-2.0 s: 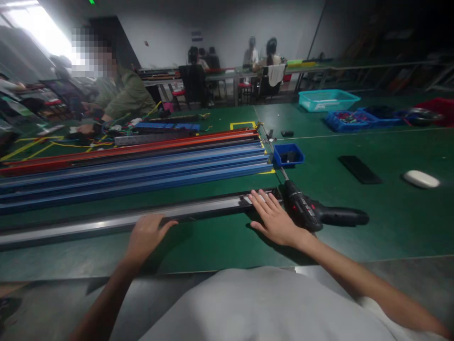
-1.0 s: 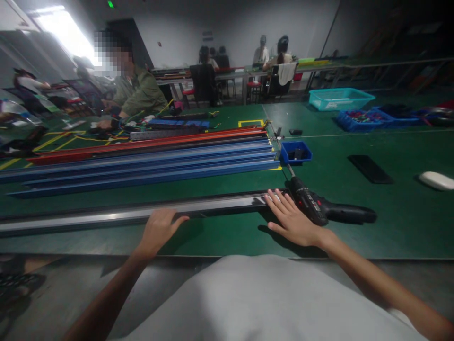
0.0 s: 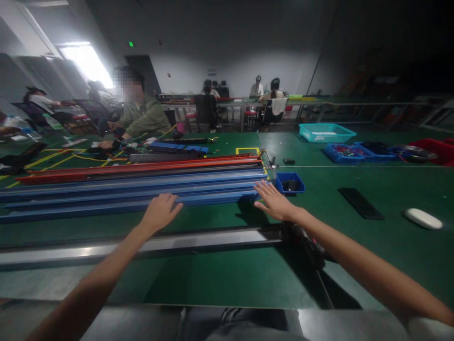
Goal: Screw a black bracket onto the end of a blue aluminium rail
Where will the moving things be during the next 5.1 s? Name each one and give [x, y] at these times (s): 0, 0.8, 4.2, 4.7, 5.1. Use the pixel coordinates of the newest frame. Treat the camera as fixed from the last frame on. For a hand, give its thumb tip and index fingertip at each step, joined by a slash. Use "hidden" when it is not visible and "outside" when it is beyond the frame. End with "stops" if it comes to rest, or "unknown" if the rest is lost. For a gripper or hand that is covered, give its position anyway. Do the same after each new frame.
blue aluminium rail: [145, 205] [159, 204] [177, 224] stops
left hand: [182, 204]/[178, 200] [182, 205]/[178, 201] [171, 215]/[161, 223] [170, 217]/[161, 225] unknown
right hand: [254, 204]/[252, 189] [258, 193]/[257, 197] [258, 210]/[259, 209] [259, 213]/[260, 211] [258, 190]/[255, 186]

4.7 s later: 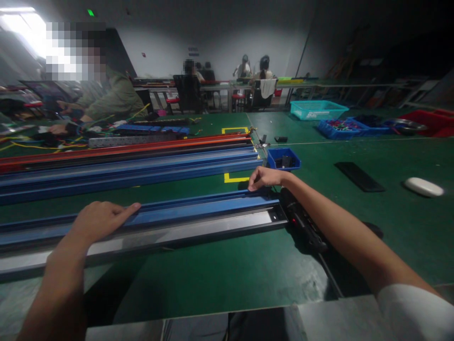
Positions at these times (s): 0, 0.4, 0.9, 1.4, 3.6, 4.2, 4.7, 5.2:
blue aluminium rail: [145, 216] [136, 217] stops
blue aluminium rail: [138, 177] [138, 177] [140, 178] [140, 178] [148, 200] [137, 201] [127, 200] [134, 201]
blue aluminium rail with silver strip: [138, 166] [138, 166] [138, 166] [138, 166] [138, 166] [138, 166] [138, 166] [120, 170]
right hand: [249, 193]/[250, 191] [247, 168]/[244, 165] [248, 175]/[246, 161] [248, 173]/[246, 161] [246, 171]/[253, 178] [246, 172]/[251, 181] [244, 169]/[249, 177] [235, 161]/[236, 152]

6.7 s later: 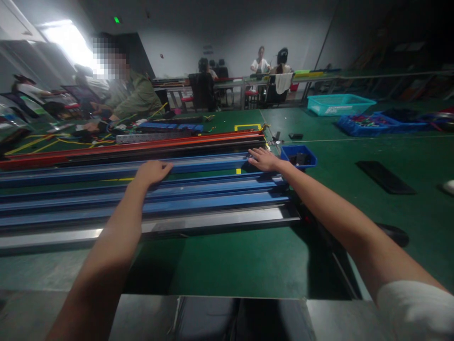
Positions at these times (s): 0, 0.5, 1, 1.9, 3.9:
black rail with silver strip: [156, 226] [156, 226] [156, 226] [156, 226] [129, 225]
blue aluminium rail with silver strip: [155, 169] [156, 172] [157, 175] [152, 178] [146, 182]
right hand: [247, 160]/[248, 150] [249, 157]/[248, 153] [250, 162]/[247, 157] [250, 169]/[249, 165] [287, 204]/[290, 211]

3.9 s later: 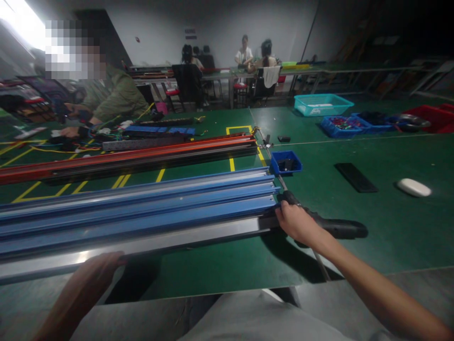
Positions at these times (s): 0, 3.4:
black rail with silver strip: [142, 244] [145, 179]
left hand: [113, 259]/[124, 265] [128, 193]/[129, 192]
right hand: [278, 209]/[280, 214] [259, 161]/[261, 163]

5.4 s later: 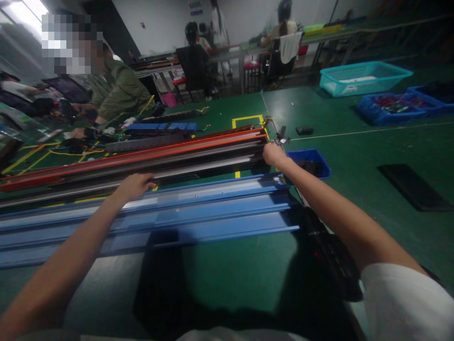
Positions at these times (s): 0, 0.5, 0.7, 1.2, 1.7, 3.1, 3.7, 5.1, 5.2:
black rail with silver strip: [149, 177] [149, 178] [150, 180] [148, 178] [135, 177] stops
blue aluminium rail with silver strip: [150, 201] [150, 201] [150, 201] [150, 201] [147, 202] [146, 197] [146, 200] [137, 192] [136, 190]
left hand: [155, 183]/[154, 183] [157, 182]/[154, 179] [156, 182]/[154, 180] [153, 180]/[149, 174] [147, 217]/[147, 206] [152, 205]/[150, 200] [150, 203]/[150, 206] [149, 192]/[155, 193] [149, 191]/[154, 191]

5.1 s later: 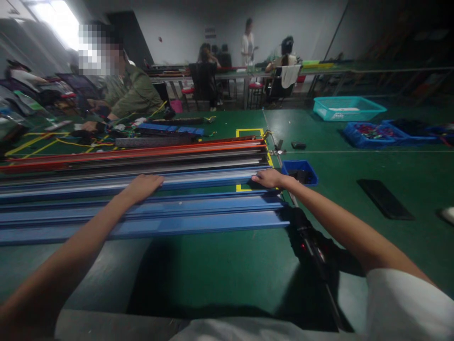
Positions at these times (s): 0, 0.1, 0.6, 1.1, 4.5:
blue aluminium rail: [149, 207] [149, 207] [149, 207] [134, 210] [143, 256]
blue aluminium rail with silver strip: [145, 183] [144, 182] [137, 182] [132, 186] [132, 186]
left hand: [156, 184]/[160, 186] [156, 183]/[160, 184] [160, 183]/[159, 181] [160, 201]/[157, 198] [118, 235]/[120, 230]
right hand: [250, 178]/[258, 181] [251, 178]/[258, 179] [255, 175]/[257, 172] [259, 197]/[260, 194] [253, 230]/[253, 205]

